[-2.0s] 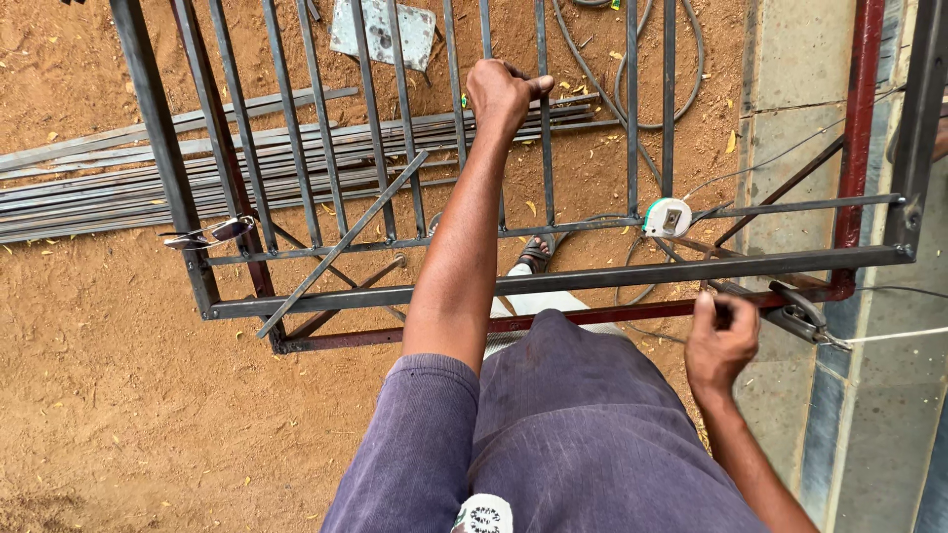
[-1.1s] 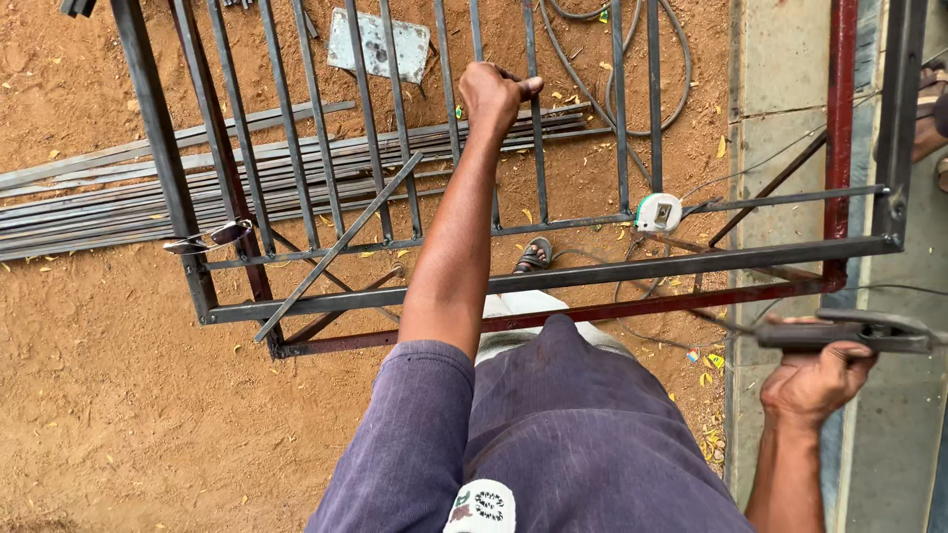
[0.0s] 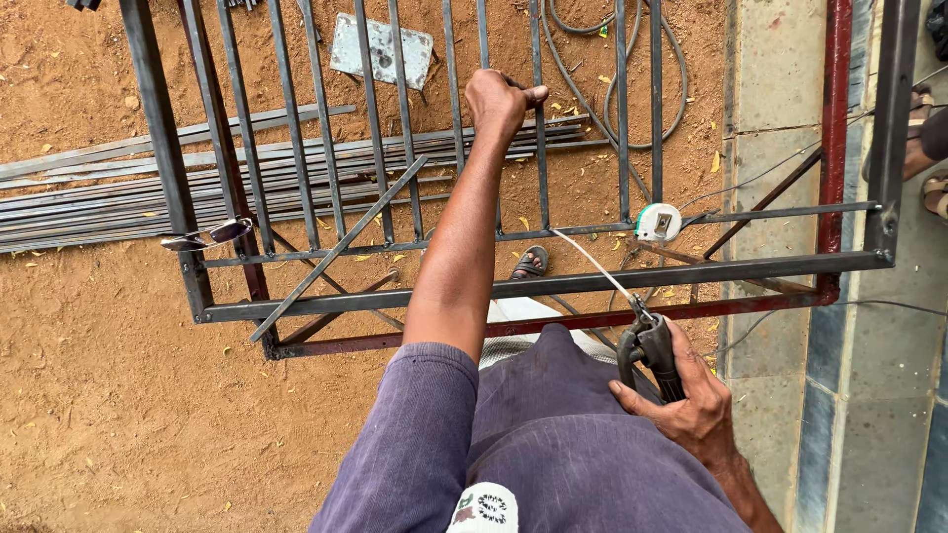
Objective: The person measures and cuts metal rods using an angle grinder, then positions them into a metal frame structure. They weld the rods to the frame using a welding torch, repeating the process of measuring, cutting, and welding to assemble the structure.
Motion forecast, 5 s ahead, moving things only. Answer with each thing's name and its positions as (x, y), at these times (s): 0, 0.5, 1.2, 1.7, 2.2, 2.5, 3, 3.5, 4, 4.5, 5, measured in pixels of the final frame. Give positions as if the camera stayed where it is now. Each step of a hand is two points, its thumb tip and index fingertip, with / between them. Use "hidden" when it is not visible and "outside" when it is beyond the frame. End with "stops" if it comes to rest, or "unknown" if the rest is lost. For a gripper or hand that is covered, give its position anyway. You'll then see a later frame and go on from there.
black welding electrode holder: (656, 352) (653, 354) (671, 359) (688, 349) (824, 340) (812, 305) (806, 315) stops
white and green tape measure: (658, 224) (658, 224) (658, 224) (658, 224) (658, 224) (658, 224) (658, 224) (619, 204) (607, 236) (657, 250) (683, 189)
left hand: (516, 82)/(515, 93) (528, 85)/(521, 93) (517, 78)/(513, 92) (530, 82)/(516, 95) (533, 87)/(515, 95) (519, 87)/(505, 90) (510, 101)/(476, 100) (494, 95)/(457, 90) (562, 230)/(562, 251) (488, 209)/(490, 230) (465, 256)/(466, 267)
right hand: (614, 390)/(668, 321) (613, 393)/(664, 322) (616, 388)/(679, 322) (631, 376)/(697, 320) (787, 320)/(816, 328) (769, 293)/(786, 302) (702, 304)/(719, 309) (588, 212)/(608, 159) (585, 235)/(596, 215) (635, 248)/(629, 230) (669, 190)/(667, 189)

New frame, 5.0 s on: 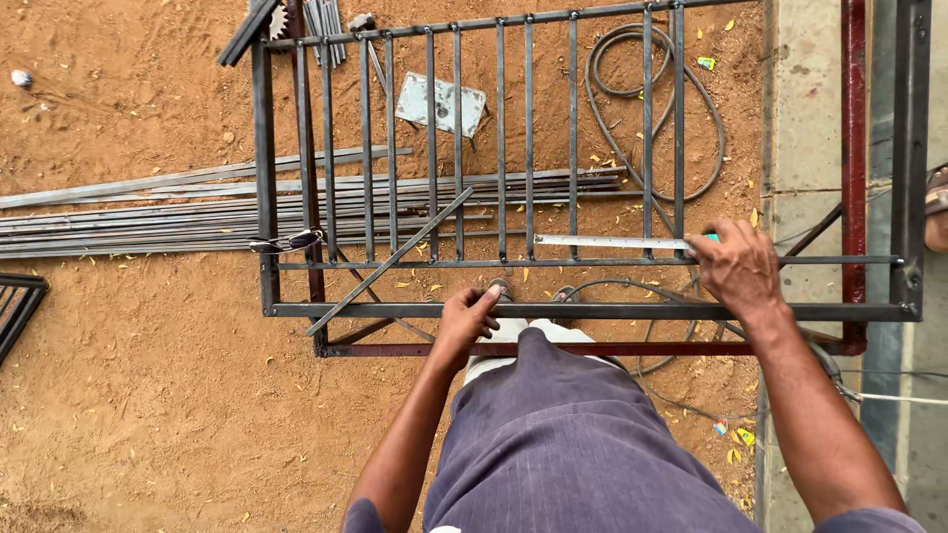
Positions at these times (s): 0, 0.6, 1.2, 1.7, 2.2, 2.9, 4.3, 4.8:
white and green tape measure: (708, 243) (700, 230) (712, 269) (631, 369) (648, 374) (699, 354) (860, 88) (844, 64)
short square steel rod: (391, 261) (391, 261) (388, 283) (388, 276) (547, 219) (607, 158) (612, 122) (614, 116)
left hand: (497, 290)/(496, 301) (452, 287)/(447, 293) (415, 278)/(399, 264) (406, 266)/(401, 258) (556, 197)/(555, 202) (601, 155)/(597, 161) (609, 158)/(603, 163) (607, 163)/(600, 164)
right hand: (695, 246)/(693, 245) (701, 230)/(688, 232) (706, 267)/(712, 243) (623, 367)/(629, 339) (634, 375)/(636, 349) (678, 368)/(682, 346) (865, 246)/(773, 229) unknown

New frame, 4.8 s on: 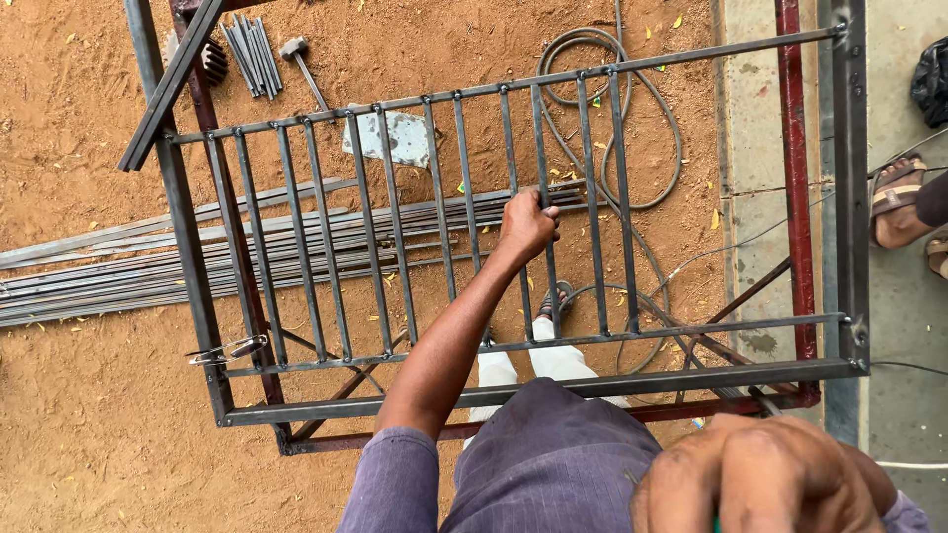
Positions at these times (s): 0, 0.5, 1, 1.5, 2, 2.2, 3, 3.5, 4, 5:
white and green tape measure: (743, 341) (755, 233) (762, 168) (707, 100) (694, 94) (691, 95) (691, 96) (694, 96) (729, 92) (733, 71)

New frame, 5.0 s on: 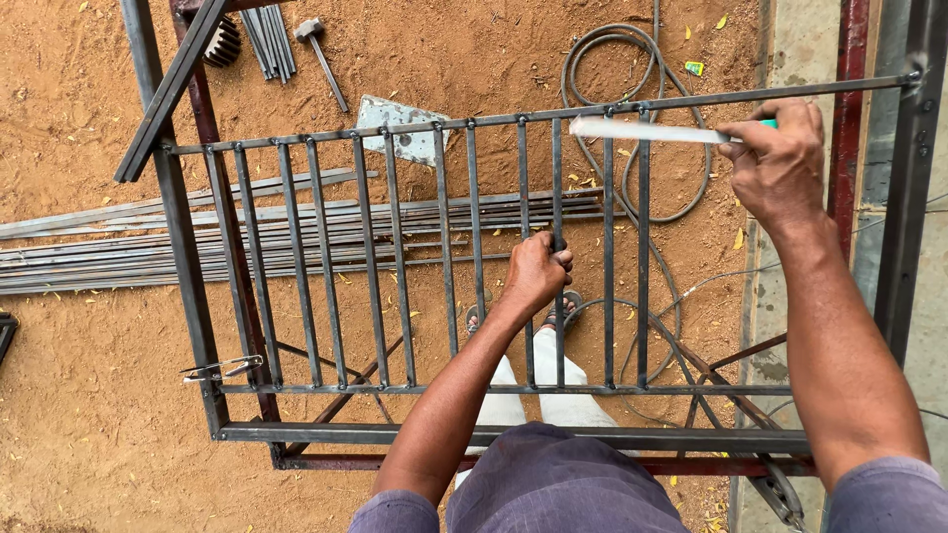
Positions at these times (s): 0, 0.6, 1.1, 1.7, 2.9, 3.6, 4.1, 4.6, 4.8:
black welding electrode holder: (778, 492) (778, 492) (778, 492) (778, 492) (778, 492) (766, 487) (879, 515) (645, 367) (574, 268)
white and green tape measure: (761, 129) (604, 170) (595, 165) stops
short square steel rod: (558, 252) (551, 248) (549, 247) (553, 243) (536, 232) (557, 231) (532, 244) stops
left hand: (569, 254)/(565, 255) (562, 249)/(560, 251) (557, 249)/(557, 247) (562, 247)/(557, 245) (549, 233)/(546, 237) (568, 230)/(562, 235) (545, 240)/(539, 245) (541, 238)/(534, 242) (541, 236)/(536, 238)
right hand: (723, 143)/(723, 136) (608, 163)/(600, 151) (554, 110)/(546, 87) (547, 109)/(535, 100) (680, 424)/(687, 426) (748, 449)/(751, 453) (916, 497)/(874, 457) (612, 331)/(701, 251) (557, 269)/(639, 191)

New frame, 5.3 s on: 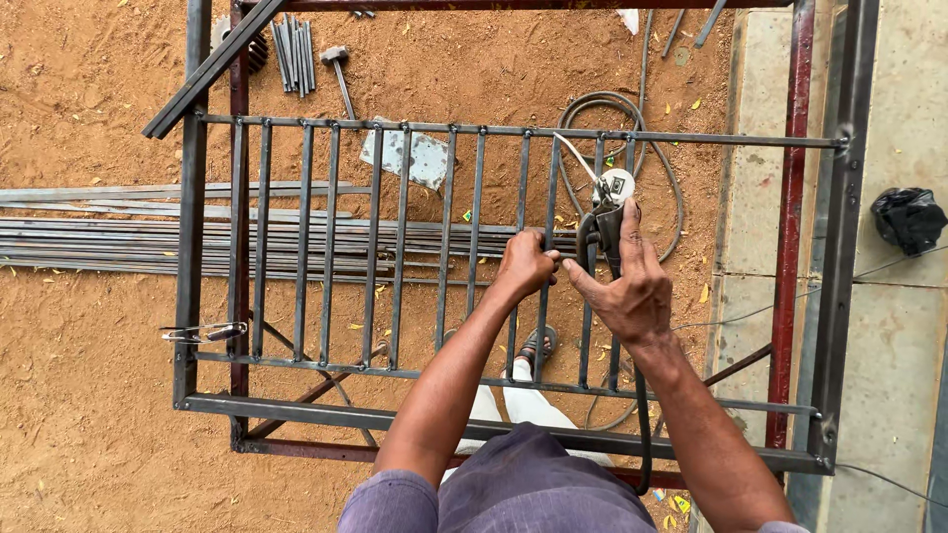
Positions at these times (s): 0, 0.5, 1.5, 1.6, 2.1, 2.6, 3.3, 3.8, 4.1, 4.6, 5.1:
black welding electrode holder: (609, 230) (606, 230) (679, 266) (722, 292) (866, 527) (769, 494) (712, 474) stops
white and green tape measure: (616, 185) (616, 185) (616, 185) (616, 185) (616, 185) (616, 185) (616, 185) (604, 168) (634, 203) outside outside
short square steel rod: (548, 256) (547, 258) (551, 261) (553, 257) (572, 239) (569, 234) (561, 230) (543, 235) (544, 228) (543, 229) (544, 215)
left hand: (559, 254)/(553, 256) (558, 256)/(549, 260) (563, 259)/(556, 259) (565, 256)/(557, 257) (585, 245)/(574, 247) (580, 238)/(572, 242) (571, 232)/(564, 233) (555, 235)/(548, 238) (556, 227)/(548, 230) (555, 218)/(541, 221) (562, 236)/(536, 196)
right hand: (568, 269)/(639, 203) (564, 270)/(632, 201) (623, 288)/(711, 239) (662, 308)/(758, 269) (811, 491)/(870, 527) (749, 460)/(785, 495) (657, 412)/(692, 406) (597, 191)/(606, 141) (607, 217)/(631, 189) outside unknown

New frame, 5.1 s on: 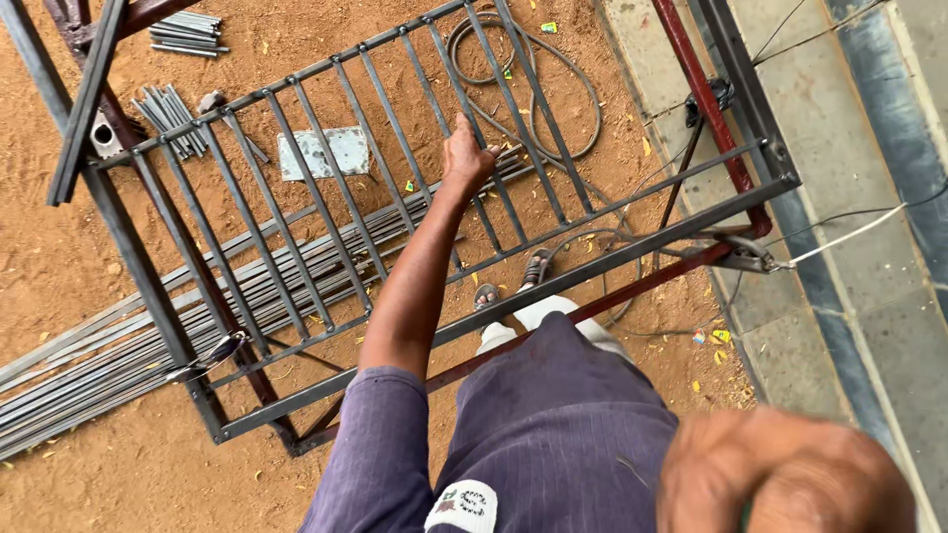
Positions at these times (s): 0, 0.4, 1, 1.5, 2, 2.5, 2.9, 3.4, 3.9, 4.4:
white and green tape measure: (700, 308) (701, 353) (665, 238) (638, 228) (627, 224) (626, 223) (626, 223) (655, 219) (655, 212) (652, 208)
short square steel rod: (477, 138) (494, 163) (506, 168) stops
left hand: (499, 152)/(464, 123) (507, 184)/(481, 135) (524, 195)/(503, 195) (523, 188)/(504, 193) (523, 192)/(503, 198) stops

